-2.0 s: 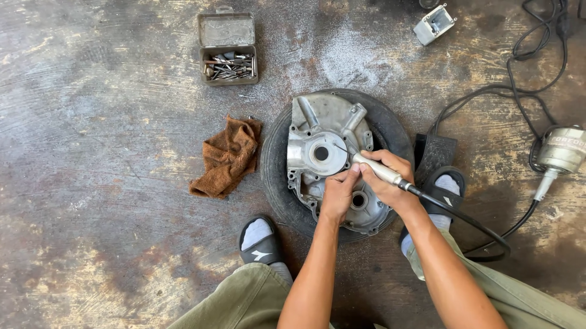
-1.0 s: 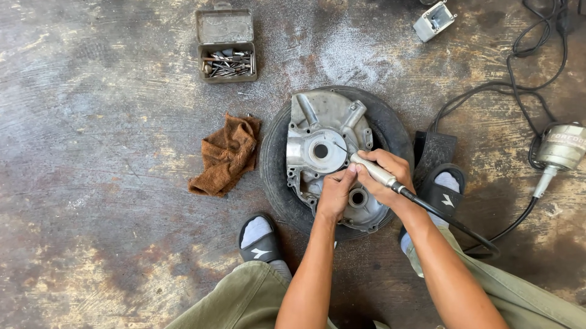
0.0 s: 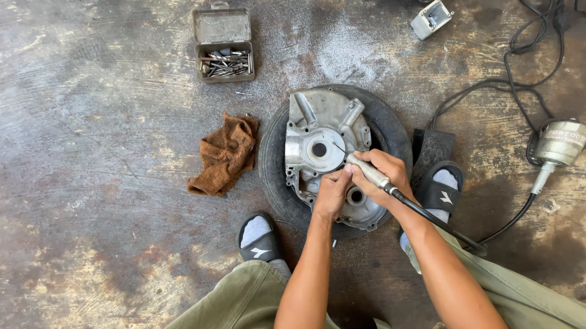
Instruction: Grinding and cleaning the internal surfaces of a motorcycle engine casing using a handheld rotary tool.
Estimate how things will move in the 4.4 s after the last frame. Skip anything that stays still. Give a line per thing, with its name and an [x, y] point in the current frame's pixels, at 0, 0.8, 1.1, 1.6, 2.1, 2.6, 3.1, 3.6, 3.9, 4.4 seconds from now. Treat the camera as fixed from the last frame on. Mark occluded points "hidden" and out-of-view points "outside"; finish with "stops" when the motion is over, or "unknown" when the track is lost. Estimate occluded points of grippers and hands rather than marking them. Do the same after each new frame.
silver rotary tool handpiece with flexible shaft: [368, 171] [370, 170] [369, 168] [370, 168] [369, 167] [372, 166] [373, 167] [372, 165] [381, 168] [379, 169]

